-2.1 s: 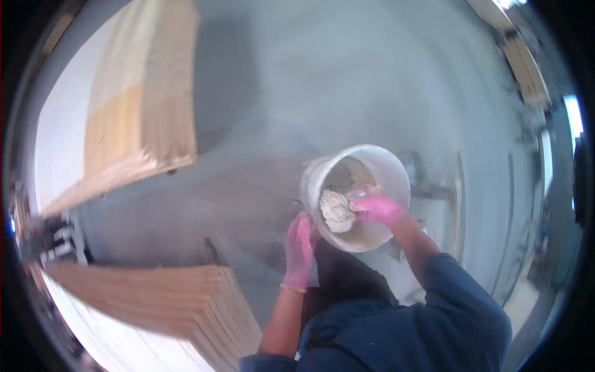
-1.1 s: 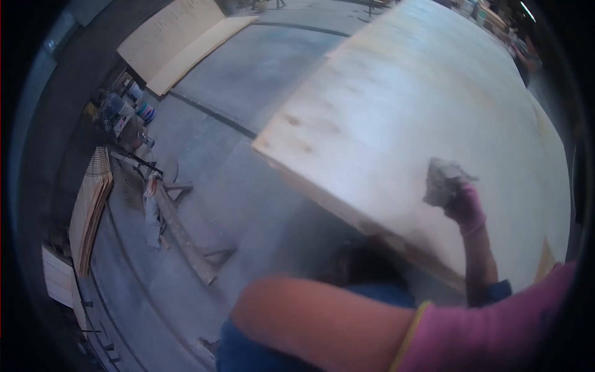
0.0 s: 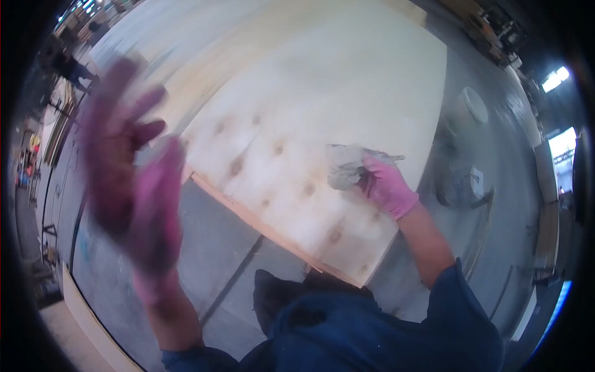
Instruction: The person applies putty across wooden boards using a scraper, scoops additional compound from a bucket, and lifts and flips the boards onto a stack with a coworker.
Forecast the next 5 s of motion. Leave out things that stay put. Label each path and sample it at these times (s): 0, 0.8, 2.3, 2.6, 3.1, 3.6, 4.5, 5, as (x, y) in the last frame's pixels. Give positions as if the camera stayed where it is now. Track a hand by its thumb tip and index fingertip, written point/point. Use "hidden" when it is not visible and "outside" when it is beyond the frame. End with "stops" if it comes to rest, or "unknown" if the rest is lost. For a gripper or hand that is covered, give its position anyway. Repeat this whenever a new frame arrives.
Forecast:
metal scraper with putty: (353, 164) (325, 225) (329, 34) (330, 30) (244, 85) (209, 113) (201, 47) (127, 84)
left hand: (176, 138)/(153, 79) (199, 85)/(195, 67) (180, 40)/(177, 31) (184, 40)/(182, 30) (168, 44)/(170, 35) (143, 54)/(142, 47) (123, 49)/(124, 43) (126, 51)/(125, 44)
right hand: (362, 153)/(349, 149) (321, 229)/(330, 222) (335, 27)/(334, 29) (326, 24)/(333, 26) (241, 90)/(250, 88) (206, 118)/(211, 116) (199, 40)/(214, 40) (123, 89)/(127, 84)

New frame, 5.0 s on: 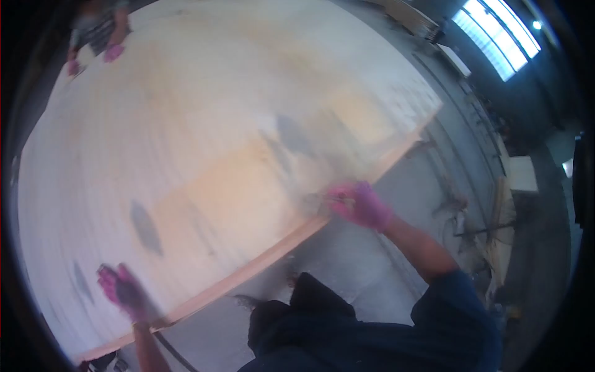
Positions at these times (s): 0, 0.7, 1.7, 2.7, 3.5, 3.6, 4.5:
metal scraper with putty: (319, 201) (108, 114) (120, 218) (85, 287) hidden hidden hidden
left hand: (120, 268)/(102, 268) (68, 261)/(56, 259) (64, 309)/(56, 306) unknown
right hand: (331, 205)/(326, 196) (108, 100)/(108, 103) (112, 211)/(112, 201) (79, 284)/(81, 274) unknown

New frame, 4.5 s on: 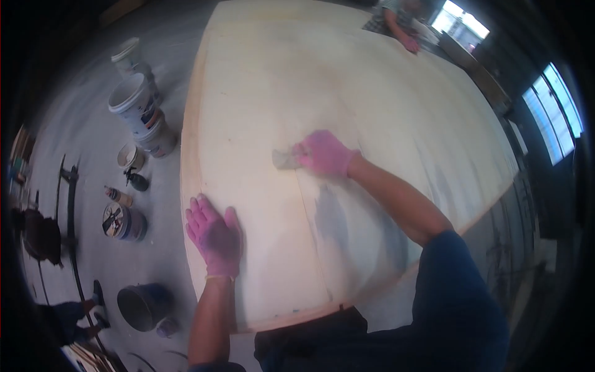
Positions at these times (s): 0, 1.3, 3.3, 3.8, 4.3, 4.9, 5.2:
metal scraper with putty: (289, 158) (265, 250) hidden hidden outside outside outside
left hand: (226, 212)/(199, 198) (190, 278)/(186, 248) unknown
right hand: (299, 159)/(297, 152) (268, 248)/(277, 242) unknown

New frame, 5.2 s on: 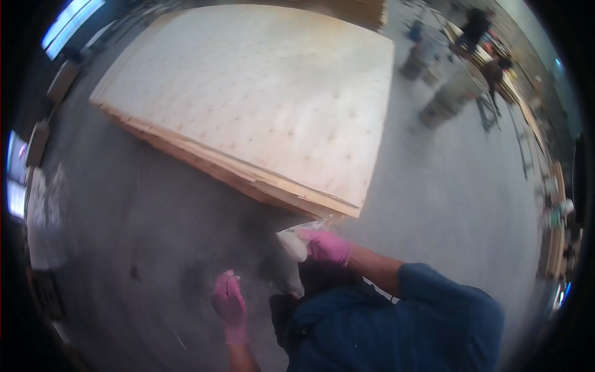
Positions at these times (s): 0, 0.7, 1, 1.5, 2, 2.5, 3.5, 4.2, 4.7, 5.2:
metal scraper with putty: (297, 239) (319, 77) (301, 83) (276, 132) (264, 157) (198, 136) (157, 116) (293, 56) (306, 60) (269, 47)
left hand: (231, 277)/(231, 272) (233, 116)/(223, 105) (234, 107)/(223, 95) (211, 113)/(207, 99) (194, 114)/(191, 103) (196, 117)/(191, 104) (141, 102)/(138, 94) (188, 63)/(185, 56) (189, 60)/(188, 53) (190, 59)/(187, 52)
right hand: (300, 232)/(291, 232) (322, 73)/(318, 75) (302, 80)/(305, 81) (281, 140)/(280, 131) (266, 167)/(266, 156) (196, 138)/(200, 135) (155, 117)/(161, 116) (297, 52)/(299, 54) (307, 58)/(310, 60) (269, 48)/(271, 47)

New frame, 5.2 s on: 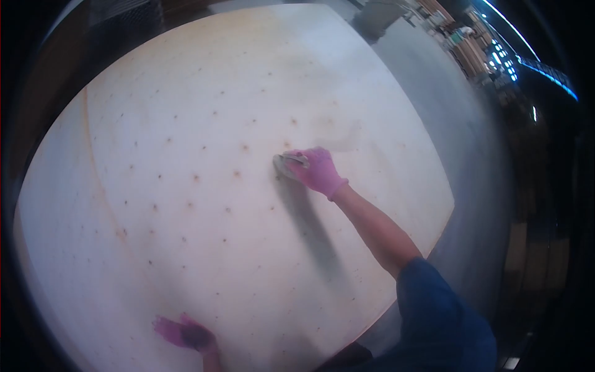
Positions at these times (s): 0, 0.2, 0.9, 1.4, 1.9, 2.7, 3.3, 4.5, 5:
metal scraper with putty: (287, 164) (277, 190) (171, 251) (149, 271) (214, 360) outside (184, 335) (132, 305) (163, 341)
left hand: (179, 318)/(158, 321) (179, 315)/(156, 318) (180, 313)/(154, 316) (153, 355)/(135, 355) (162, 364)/(143, 360) outside outside (138, 366)/(123, 364) (137, 362)/(122, 361)
right hand: (292, 166)/(291, 158) (281, 193)/(277, 185) (182, 252)/(172, 246) (145, 265)/(149, 264) (230, 365)/(220, 362) outside (179, 337)/(181, 329) (128, 303)/(129, 298) (176, 346)/(167, 342)

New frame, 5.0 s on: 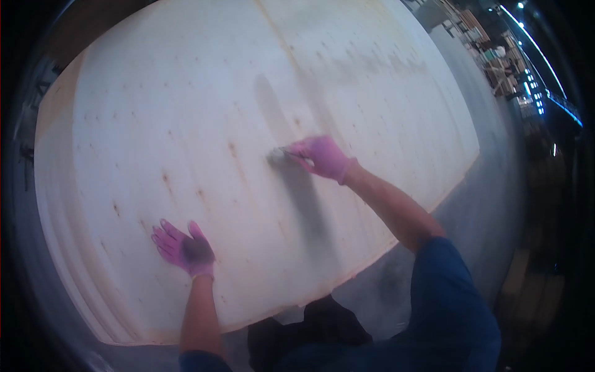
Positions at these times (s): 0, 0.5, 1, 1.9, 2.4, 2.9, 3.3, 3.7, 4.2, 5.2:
metal scraper with putty: (284, 155) (326, 225) (299, 310) (185, 333) (107, 275) (85, 235) (138, 321) (154, 347) (148, 353) (74, 281)
left hand: (189, 225)/(161, 222) (163, 312)/(147, 306) (169, 314)/(152, 313) (123, 335)/(109, 331) (85, 297)/(75, 295) (85, 298)/(75, 297) (105, 330)/(92, 322) outside/(146, 365) (112, 353)/(102, 348) (99, 335)/(94, 329)
right hand: (301, 162)/(291, 155) (331, 230)/(327, 223) (304, 313)/(300, 305) (191, 337)/(185, 330) (105, 275)/(107, 270) (86, 237)/(87, 231) (145, 325)/(135, 319) (166, 355)/(154, 349) (150, 356)/(150, 352) (71, 279)/(72, 274)

